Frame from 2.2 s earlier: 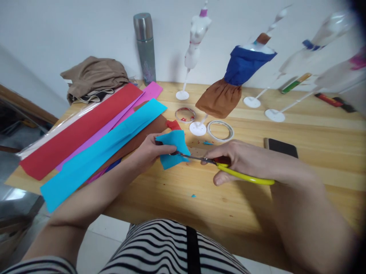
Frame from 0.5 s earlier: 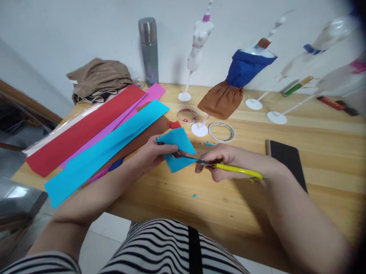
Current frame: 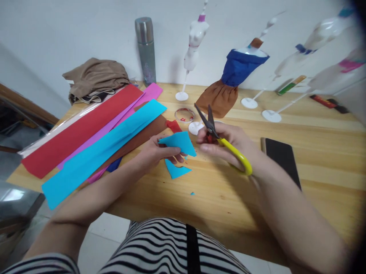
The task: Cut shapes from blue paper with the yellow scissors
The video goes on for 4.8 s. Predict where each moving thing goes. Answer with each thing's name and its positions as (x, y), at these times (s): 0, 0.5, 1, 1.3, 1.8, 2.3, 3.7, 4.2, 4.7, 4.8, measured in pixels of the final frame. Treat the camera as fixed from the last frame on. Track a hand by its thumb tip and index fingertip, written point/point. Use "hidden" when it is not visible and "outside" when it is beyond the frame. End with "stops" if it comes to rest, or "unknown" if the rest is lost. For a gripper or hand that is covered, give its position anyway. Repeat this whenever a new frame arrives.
yellow-handled scissors: (220, 140) (209, 143) (209, 140) (207, 141) (206, 142) (216, 139) (205, 145) stops
small blue paper piece: (181, 142) (183, 151) (185, 150) (184, 151) (184, 146) (193, 143) (183, 142) (180, 140) stops
left hand: (187, 151)/(183, 151) (191, 160)/(189, 159) (192, 155)/(187, 158) (189, 149)/(184, 158) (179, 152)/(181, 152) (179, 143)/(178, 149) (192, 151)/(184, 152) (190, 149)/(183, 150) (188, 147)/(180, 148) (185, 143)/(177, 145)
right hand: (194, 150)/(205, 144) (183, 152)/(190, 135) (184, 148)/(188, 134) (181, 147)/(188, 134) (185, 139)/(189, 136) (192, 141)/(199, 128) (179, 147)/(187, 132) (177, 149)/(183, 134) (177, 147)/(185, 134) (179, 145)/(185, 138)

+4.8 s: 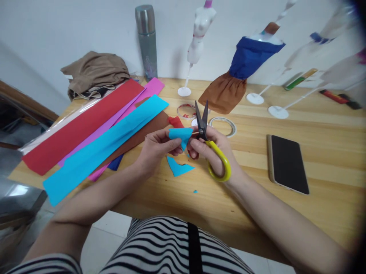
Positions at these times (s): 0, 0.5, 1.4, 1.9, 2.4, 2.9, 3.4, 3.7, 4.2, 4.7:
yellow-handled scissors: (208, 142) (190, 154) (193, 155) stops
small blue paper piece: (181, 136) (166, 121) (165, 122) (164, 123) (163, 122) (163, 123) (164, 122) (164, 122) (165, 122) (160, 119)
left hand: (189, 140)/(179, 142) (172, 126)/(166, 130) (173, 124)/(164, 132) (172, 124)/(162, 132) (173, 123)/(162, 133) (171, 123)/(161, 133) (169, 124)/(160, 133) (170, 122)/(160, 132) (171, 122)/(163, 127) (167, 119)/(154, 128)
right hand: (183, 142)/(188, 134) (177, 154)/(170, 154) (173, 155)/(173, 156) (173, 156)/(173, 157) (170, 156)/(175, 161) stops

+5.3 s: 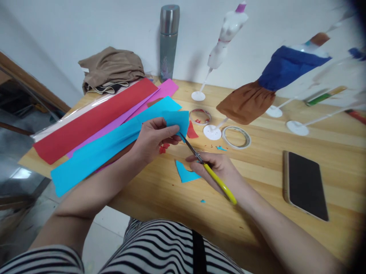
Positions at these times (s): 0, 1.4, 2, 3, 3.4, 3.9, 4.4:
small blue paper piece: (178, 121) (177, 120) (178, 120) (179, 117) (181, 121) (186, 130) (187, 130)
left hand: (185, 128)/(172, 131) (187, 128)/(166, 133) (189, 127)/(167, 132) (188, 125)/(173, 129) (190, 128)/(173, 132) (198, 137)/(184, 136) (200, 140)/(188, 139)
right hand: (185, 162)/(183, 167) (185, 162)/(184, 165) (184, 162)/(183, 166) (188, 161)/(185, 160) (186, 161)/(183, 158) (186, 161)/(180, 154) (188, 161)/(179, 152)

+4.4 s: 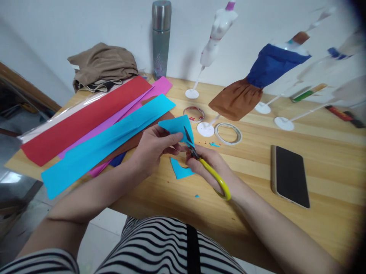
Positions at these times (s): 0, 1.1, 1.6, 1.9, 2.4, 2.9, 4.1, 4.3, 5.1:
yellow-handled scissors: (200, 159) (201, 161) (201, 160) (213, 154) (230, 147) (241, 145) stops
small blue paper piece: (179, 127) (181, 128) (180, 128) (175, 123) (202, 135) (209, 133) stops
left hand: (192, 136)/(181, 136) (190, 137)/(181, 137) (191, 135)/(180, 137) (185, 127)/(172, 130) (210, 146)/(199, 142) (219, 138)/(201, 143) (226, 145)/(198, 151) (227, 140)/(201, 152) (217, 149)/(202, 156)
right hand: (181, 158)/(173, 149) (182, 162)/(173, 148) (182, 159)/(174, 152) (195, 155)/(186, 149) (196, 146)/(205, 141) (208, 143)/(217, 140) (204, 142)/(209, 132) (211, 142)/(214, 133) (206, 144)/(213, 129)

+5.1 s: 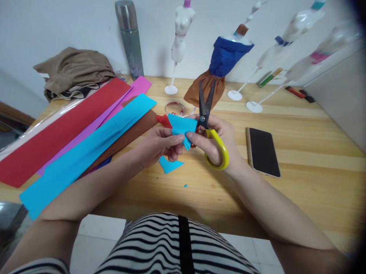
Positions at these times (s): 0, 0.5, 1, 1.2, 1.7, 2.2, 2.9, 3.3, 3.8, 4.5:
yellow-handled scissors: (208, 132) (209, 133) (206, 134) (206, 135) (203, 138) (202, 137) (204, 135) (204, 135) (192, 143) (190, 142)
small blue paper piece: (182, 127) (182, 128) (184, 128) (184, 129) (182, 129) (181, 129) (179, 126) (174, 121) (157, 103) (159, 105)
left hand: (191, 139)/(180, 148) (190, 138)/(178, 147) (190, 135)/(177, 149) (188, 131)/(177, 147) (188, 136)/(177, 146) (187, 139)/(177, 142) (186, 134)/(178, 135) (182, 125)/(174, 129) (166, 106)/(154, 116) (165, 108)/(157, 120)
right hand: (181, 136)/(186, 122) (179, 137)/(184, 128) (181, 142)/(182, 123) (181, 139)/(181, 122) (180, 139)/(182, 131) (181, 141)/(181, 133) (180, 141)/(179, 123) (180, 135)/(184, 118) (174, 146)/(173, 144) (171, 143)/(168, 141)

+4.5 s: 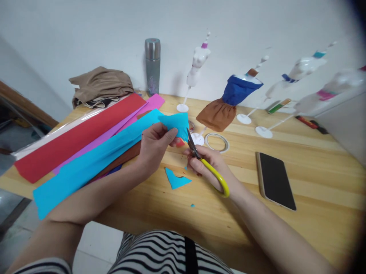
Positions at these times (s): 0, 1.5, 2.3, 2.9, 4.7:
small blue paper piece: (177, 123) (182, 135) stops
left hand: (183, 127)/(174, 136) (187, 138)/(182, 149) (187, 138)/(182, 149) (187, 138)/(182, 148) (189, 139)/(185, 147)

